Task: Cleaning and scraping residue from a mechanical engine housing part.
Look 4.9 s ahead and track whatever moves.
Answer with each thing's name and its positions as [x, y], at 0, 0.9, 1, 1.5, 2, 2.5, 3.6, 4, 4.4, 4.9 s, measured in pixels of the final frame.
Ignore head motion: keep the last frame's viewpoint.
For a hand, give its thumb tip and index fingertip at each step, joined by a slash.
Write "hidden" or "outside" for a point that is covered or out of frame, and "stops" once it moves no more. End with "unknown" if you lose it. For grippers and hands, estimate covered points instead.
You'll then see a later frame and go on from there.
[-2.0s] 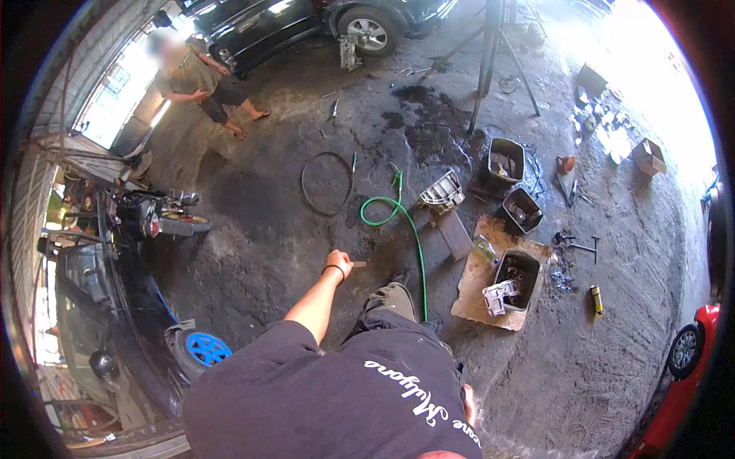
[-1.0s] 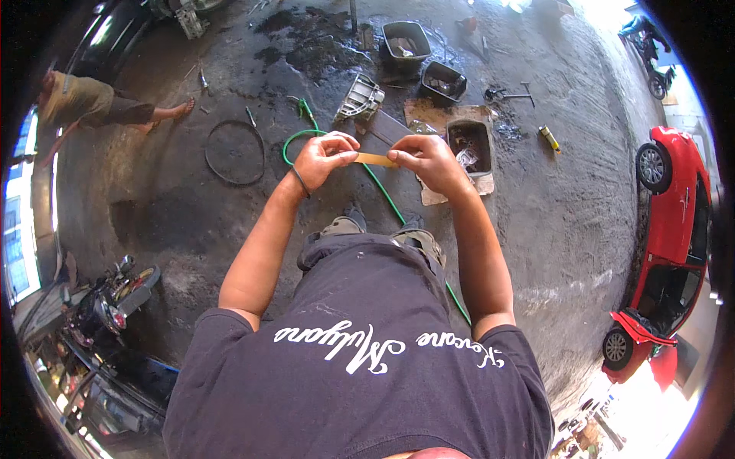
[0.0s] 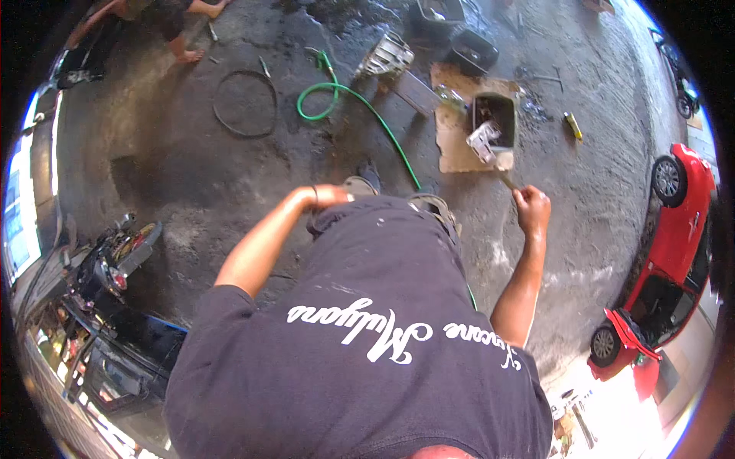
flat metal scraper blade: [506, 180] [385, 188] [373, 191] [404, 205] [397, 205] [387, 206] [349, 157] [320, 153] [393, 131] [434, 118]
left hand: [353, 198]/[348, 193] [327, 203]/[322, 207] [311, 223]/[306, 226] [329, 267]/[327, 271] [321, 254]/[321, 255] [369, 203]/[369, 209] [332, 155]/[329, 163] [308, 153]/[308, 158] [387, 124]/[378, 129] [372, 92]/[367, 92]
right hand: [515, 194]/[520, 198] [392, 187]/[399, 189] [380, 191]/[388, 194] [420, 202]/[428, 205] [383, 204]/[390, 198] [406, 204]/[409, 209] [488, 233]/[490, 226] [465, 247]/[462, 241] [402, 140]/[405, 139] [427, 123]/[430, 128]

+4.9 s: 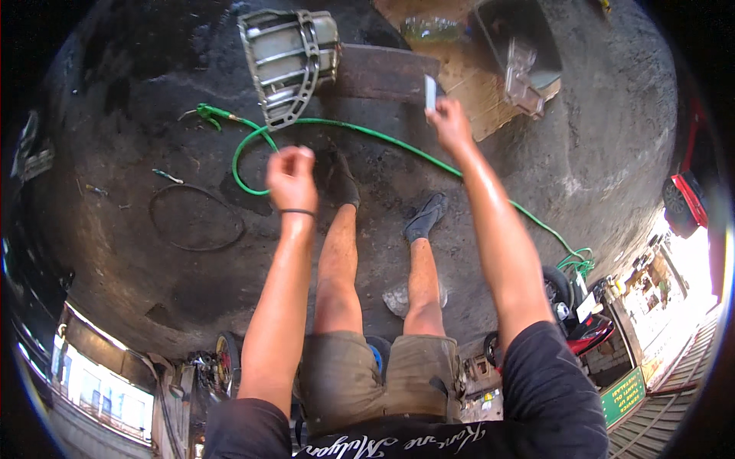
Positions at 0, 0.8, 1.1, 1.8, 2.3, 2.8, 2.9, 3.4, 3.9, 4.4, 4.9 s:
flat metal scraper blade: [431, 94] [367, 96] [403, 164] [346, 256] [403, 179] [557, 177] [557, 195] [518, 188] [392, 181] [401, 182] [411, 178]
ribbed metal engine housing: [288, 62] [260, 83] [241, 164] [318, 203] [412, 236] [405, 207] [406, 193] [362, 114] [333, 108] [339, 128] [350, 142]
small wooden stool: [386, 75] [363, 101] [417, 164] [364, 258] [315, 230] stops
left hand: [307, 149]/[300, 154] [215, 74]/[217, 80] [190, 165]/[198, 173] [236, 213]/[242, 192] [318, 222]/[333, 199] [367, 163]/[372, 154] [372, 143]/[376, 138] [312, 72]/[327, 68] [291, 74]/[276, 71] [303, 95]/[290, 89] [326, 111]/[305, 101]
right hand: [426, 114]/[434, 114] [383, 101]/[386, 99] [415, 163]/[421, 166] [357, 258]/[355, 250] [389, 182]/[386, 184] [556, 173]/[550, 170] [553, 193]/[549, 189] [512, 189]/[502, 187] [392, 190]/[389, 188] [399, 197]/[403, 189] [413, 187]/[414, 182]

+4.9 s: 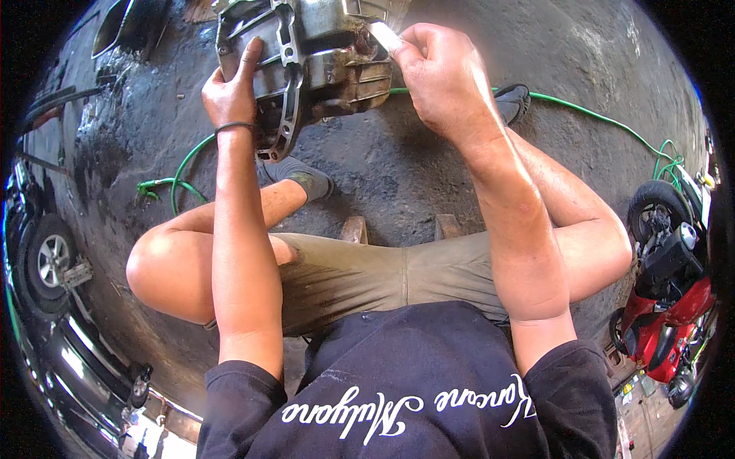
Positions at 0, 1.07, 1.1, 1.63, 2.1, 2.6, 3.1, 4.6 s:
flat metal scraper blade: [386, 38] [416, 42] [416, 43] [411, 46] [406, 49] [400, 53] [414, 43] [417, 64]
ribbed metal engine housing: [303, 60] [323, 67] [324, 68] [323, 78] [324, 80] [328, 83] [333, 79] [358, 78]
left hand: [259, 43]/[250, 62] [280, 33]/[265, 42] [277, 33]/[262, 43] [275, 23]/[270, 35] [277, 19]/[272, 33] [278, 20]/[271, 35] [293, 14]/[285, 27] [339, 9]/[314, 20]
right hand: [394, 42]/[401, 49] [438, 49]/[443, 49] [438, 50]/[443, 49] [432, 45]/[428, 34] [428, 37]/[429, 24] [432, 43]/[445, 34] [451, 34]/[461, 27] [451, 95]/[459, 86]

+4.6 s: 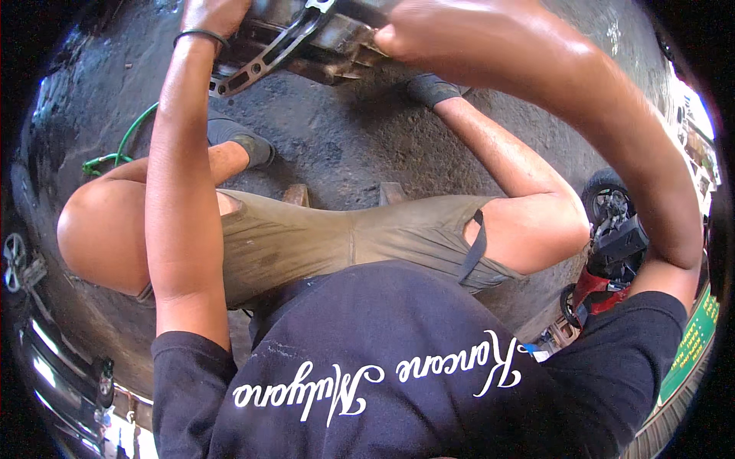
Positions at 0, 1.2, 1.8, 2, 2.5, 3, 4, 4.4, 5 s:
flat metal scraper blade: [363, 14] [377, 13] [381, 28] [378, 25] [374, 65] [372, 82] hidden hidden hidden
ribbed metal engine housing: [301, 34] [308, 39] [321, 42] [317, 37] [307, 10] [298, 10] [273, 28] [266, 29] [263, 29]
left hand: outside outside outside outside outside outside/[232, 0] outside/[222, 9] outside/[221, 8] outside/[217, 8]
right hand: [397, 45]/[407, 37] [427, 35]/[436, 31] [429, 53]/[438, 51] [432, 55]/[438, 50] [443, 60]/[449, 56] [365, 83]/[370, 89] [358, 37]/[375, 28] [362, 34]/[370, 33] [378, 32]/[379, 38]

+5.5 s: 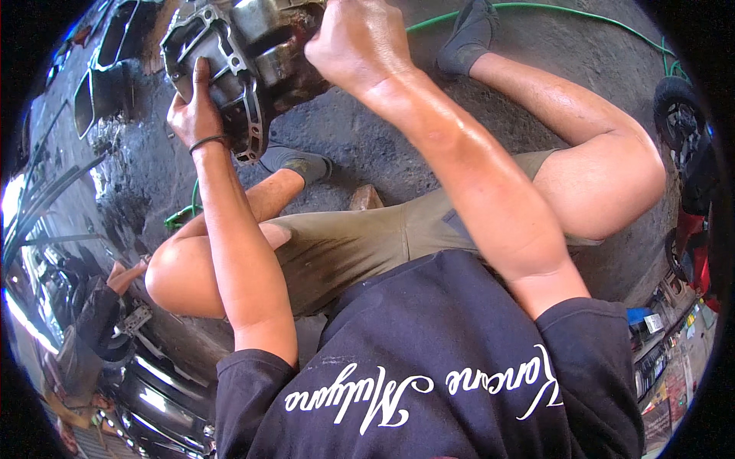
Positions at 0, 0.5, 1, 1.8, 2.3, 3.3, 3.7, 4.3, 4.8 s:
ribbed metal engine housing: [247, 64] [250, 66] [247, 71] [253, 74] [260, 71] [266, 49] [275, 39] [275, 46] [284, 35]
left hand: [204, 61]/[203, 73] [188, 76]/[196, 83] [194, 76]/[198, 84] [201, 75]/[203, 84] [211, 69]/[208, 78] [229, 47]/[228, 62] [242, 40]/[235, 54] [240, 47]/[237, 60] [248, 37]/[244, 53]
right hand: [327, 27]/[336, 26] outside [281, 59]/[299, 44] [288, 50]/[303, 40] [300, 45]/[321, 36] [334, 26]/[351, 17] [355, 14]/[368, 21] [355, 11]/[376, 12] [343, 11]/outside

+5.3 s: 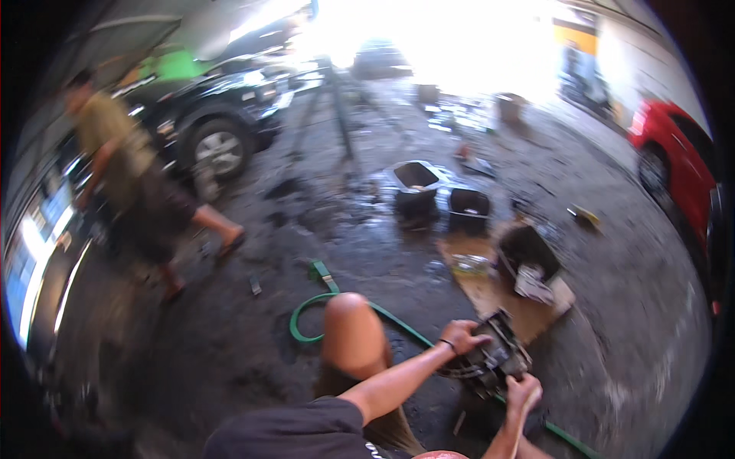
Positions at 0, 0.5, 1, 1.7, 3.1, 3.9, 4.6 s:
ribbed metal engine housing: [494, 356] [481, 357] [471, 345] [472, 344] [478, 348] stops
left hand: [489, 337]/[476, 332] [483, 338]/[469, 334] [468, 324]/[459, 324] [470, 321]/[457, 323] [475, 326]/[461, 326] [473, 321]/[460, 322] [479, 323]/[465, 323]
right hand: [510, 377]/[516, 379] [504, 380]/[509, 386] [515, 385]/[509, 393] [499, 375]/[512, 364] [499, 368]/[507, 367] [498, 366]/[505, 365] [498, 373]/[504, 371]

